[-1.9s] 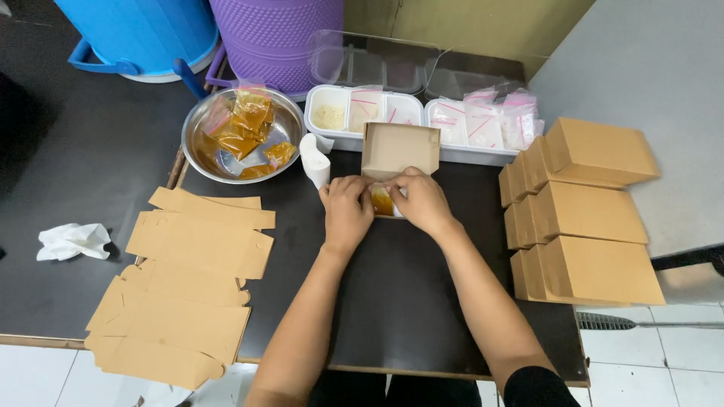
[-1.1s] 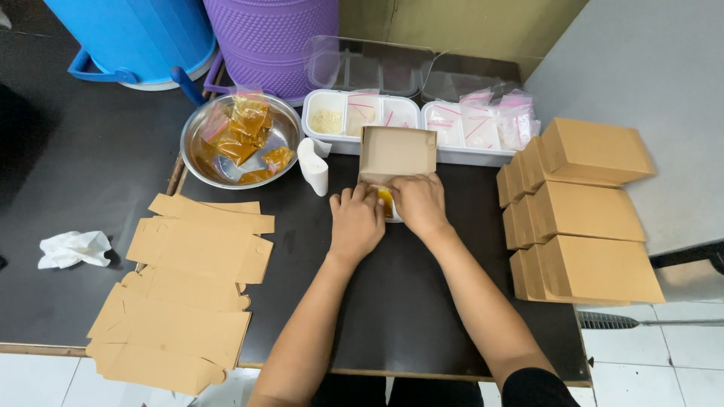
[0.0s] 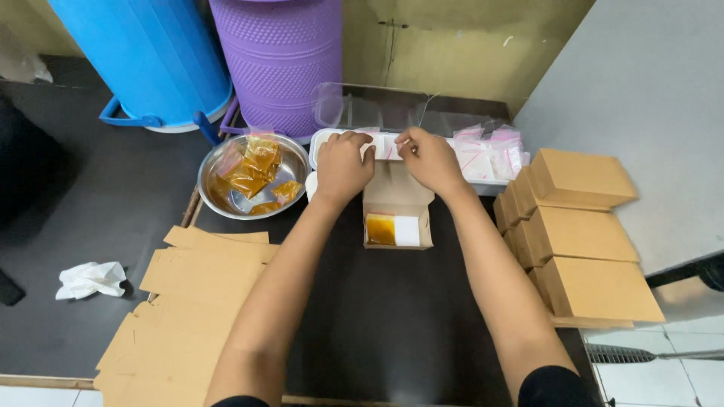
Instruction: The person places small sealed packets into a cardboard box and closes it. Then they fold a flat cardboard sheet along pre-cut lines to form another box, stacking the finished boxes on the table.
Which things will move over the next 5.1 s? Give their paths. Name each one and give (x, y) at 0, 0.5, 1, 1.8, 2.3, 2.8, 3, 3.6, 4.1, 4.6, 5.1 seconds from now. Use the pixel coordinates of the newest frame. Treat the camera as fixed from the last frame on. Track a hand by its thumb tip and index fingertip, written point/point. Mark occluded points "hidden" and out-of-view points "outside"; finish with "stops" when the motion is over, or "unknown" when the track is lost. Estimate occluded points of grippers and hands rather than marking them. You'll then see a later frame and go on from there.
zip packet of cream powder: (369, 147) (366, 145) (403, 137) (415, 231) (418, 232) (416, 221) (412, 221) (406, 233) (406, 228) (401, 226) (400, 227)
left hand: (371, 150)/(371, 143) (359, 138)/(356, 126) (396, 123)/(398, 119) (414, 238)/(414, 230) (409, 238)/(410, 230) (409, 226)/(408, 213) (401, 223)/(402, 218) (397, 232)/(397, 206) (417, 249)/(409, 243) (419, 251)/(407, 238) (416, 253)/(405, 235)
right hand: (402, 148)/(399, 142) (383, 130)/(382, 132) (406, 137)/(419, 105) (422, 236)/(424, 230) (426, 236)/(426, 234) (418, 229)/(423, 221) (418, 226)/(421, 218) (412, 231)/(414, 225) (412, 217)/(409, 215) (408, 223)/(397, 222) (405, 228)/(399, 230)

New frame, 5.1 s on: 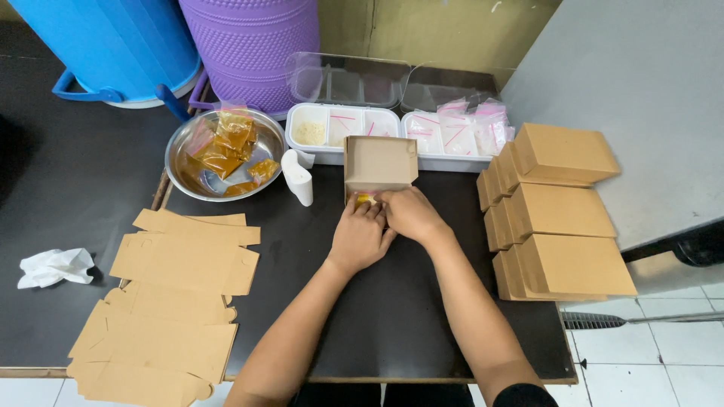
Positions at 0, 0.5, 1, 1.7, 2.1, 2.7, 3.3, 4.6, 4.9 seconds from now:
brown cardboard box: (380, 185) (380, 185) (380, 185) (380, 185) (380, 185) (380, 185) (380, 187) (386, 202) (383, 198)
zip packet of cream powder: (378, 202) (392, 210) (392, 210) (392, 210) hidden hidden hidden hidden hidden
zip packet of white powder: (423, 132) (423, 132) (430, 127) (423, 175) (395, 209) (396, 211) (392, 212) (393, 215) (387, 215)
left hand: (396, 229)/(385, 210) (392, 180)/(392, 167) (427, 137)/(426, 124) (416, 162)/(418, 158) (387, 203)/(389, 199) (390, 202)/(387, 198) (388, 207)/(380, 195) (353, 193)/(353, 172) (388, 228)/(339, 165)
right hand: (384, 203)/(378, 205) (453, 141)/(445, 146) (438, 123)/(437, 121) (430, 157)/(431, 148) (400, 202)/(402, 198) (405, 199)/(401, 194) (405, 202)/(407, 191) (421, 215)/(423, 188) (420, 218)/(419, 191)

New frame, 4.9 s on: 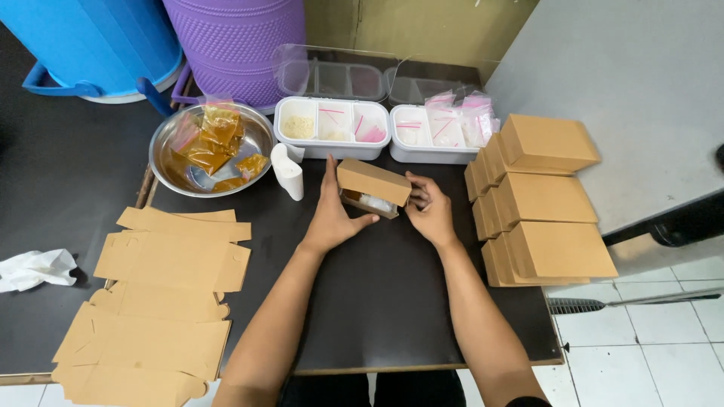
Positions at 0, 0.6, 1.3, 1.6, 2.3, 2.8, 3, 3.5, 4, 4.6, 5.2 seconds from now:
brown cardboard box: (372, 188) (366, 184) (367, 183) (394, 186) (396, 187) (388, 191) (386, 208) (386, 220) (388, 221) (383, 236) (518, 193)
left hand: (378, 216)/(329, 154) (364, 201)/(314, 159) (385, 218)/(314, 161) (365, 205)/(332, 165) (372, 209)/(341, 174) (446, 288)/(444, 264) outside outside/(485, 406) (384, 212)/(367, 200) (361, 235)/(365, 220) (516, 196)/(519, 195)
right hand: (409, 206)/(408, 179) (402, 205)/(401, 183) (381, 211)/(396, 184) (384, 203)/(392, 186) (385, 203)/(383, 188) (383, 209)/(379, 196) (381, 232)/(381, 220) (448, 216)/(439, 233) (427, 197)/(420, 196) (449, 227)/(445, 224) (620, 232)/(616, 228)

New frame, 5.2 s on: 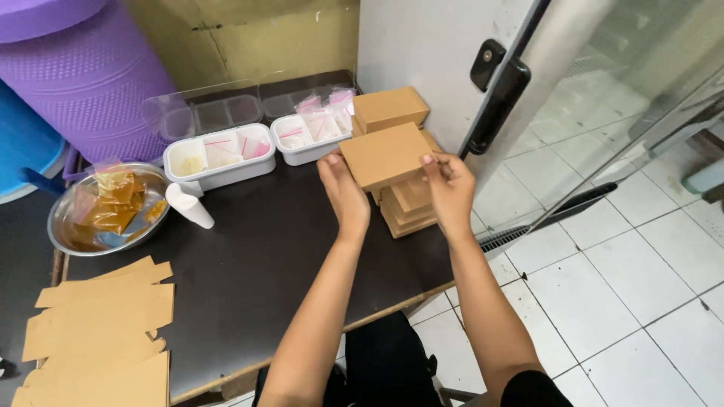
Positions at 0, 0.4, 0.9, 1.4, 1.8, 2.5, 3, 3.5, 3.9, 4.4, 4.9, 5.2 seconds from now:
brown cardboard box: (387, 156) (402, 141) (407, 143) stops
flat die-cut cardboard sheet: (96, 356) (96, 356) (96, 356) (96, 356) (96, 356) (76, 375) (76, 375) (51, 364) (223, 257) (289, 249) (292, 259) (293, 254)
left hand: (329, 153)/(344, 154) (392, 155)/(375, 146) (396, 154)/(379, 152) (383, 187)/(371, 171) (218, 323)/(201, 303) outside/(127, 402) outside/(112, 406) (74, 406)/outside (156, 283)/(146, 278) (231, 230)/(223, 224) (248, 222)/(248, 216) (239, 215)/(248, 210)
right hand: (426, 155)/(427, 153) (429, 145)/(447, 127) (415, 150)/(415, 145) (412, 163)/(423, 140) (277, 314)/(267, 315) outside/(123, 379) (122, 395)/(115, 391) (110, 313)/(102, 310) (281, 183)/(285, 181) (295, 201)/(296, 188) (297, 205)/(288, 179) (305, 199)/(291, 201)

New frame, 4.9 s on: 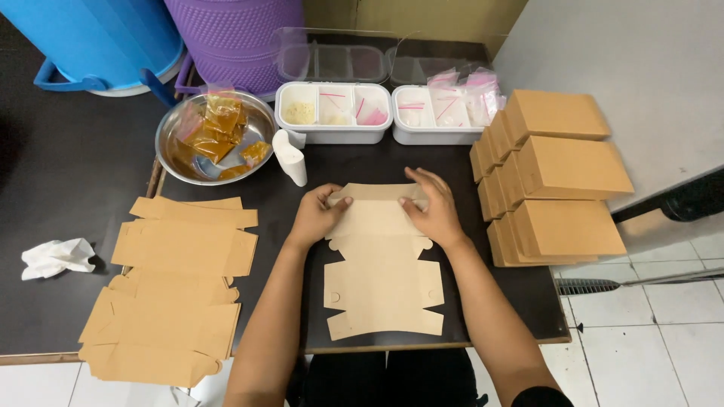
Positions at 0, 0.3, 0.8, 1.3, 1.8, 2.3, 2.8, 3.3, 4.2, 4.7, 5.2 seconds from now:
flat die-cut cardboard sheet: (380, 258) (384, 254) (385, 255) (385, 254) (383, 254) (379, 265) (380, 275) (393, 276) (378, 259) (380, 253) (374, 253)
left hand: (347, 203)/(348, 196) (342, 194)/(353, 192) (359, 214)/(369, 206) (378, 227)/(370, 201) (380, 219)/(374, 196) (367, 220)/(353, 195) (360, 222)/(357, 201) (372, 220)/(371, 222) (380, 217)/(378, 215) (359, 210)/(357, 211) (349, 220)/(334, 174)
right hand: (404, 201)/(407, 170) (413, 196)/(399, 194) (411, 213)/(392, 207) (384, 229)/(381, 201) (383, 224)/(386, 199) (382, 223)/(387, 196) (382, 225)/(383, 223) (389, 224)/(386, 218) (394, 215)/(392, 214) (402, 212)/(401, 210) (411, 209)/(411, 206)

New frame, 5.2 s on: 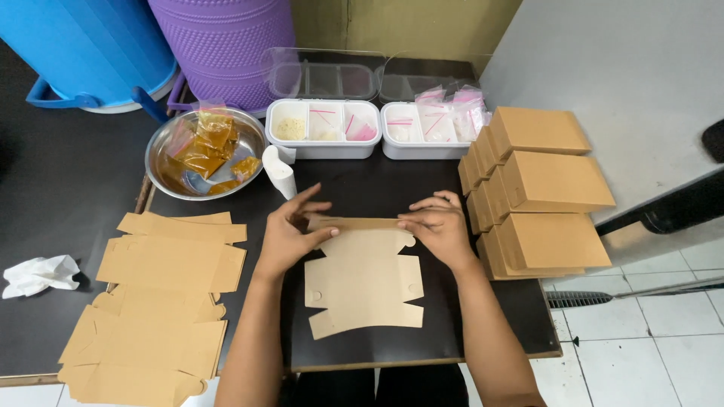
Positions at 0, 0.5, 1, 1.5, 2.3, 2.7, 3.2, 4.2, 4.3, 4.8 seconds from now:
flat die-cut cardboard sheet: (362, 267) (364, 248) (358, 237) (370, 250) (368, 273) (363, 274) (350, 277) (378, 272) (386, 276) (363, 269)
left hand: (337, 234)/(322, 189) (346, 229)/(345, 226) (297, 194)/(334, 202) (361, 239)/(354, 229) (366, 229)/(360, 235) (368, 233)/(361, 238) (370, 233)/(366, 239) (359, 231)/(355, 231) (367, 234)/(364, 234) (343, 218)/(335, 223)
right hand: (400, 223)/(399, 219) (400, 214)/(402, 190) (385, 230)/(381, 227) (391, 222)/(395, 196) (373, 234)/(374, 235) (375, 237)/(382, 239) (374, 243)/(376, 240) (381, 235)/(380, 217) (373, 240)/(373, 233) (399, 228)/(400, 232)

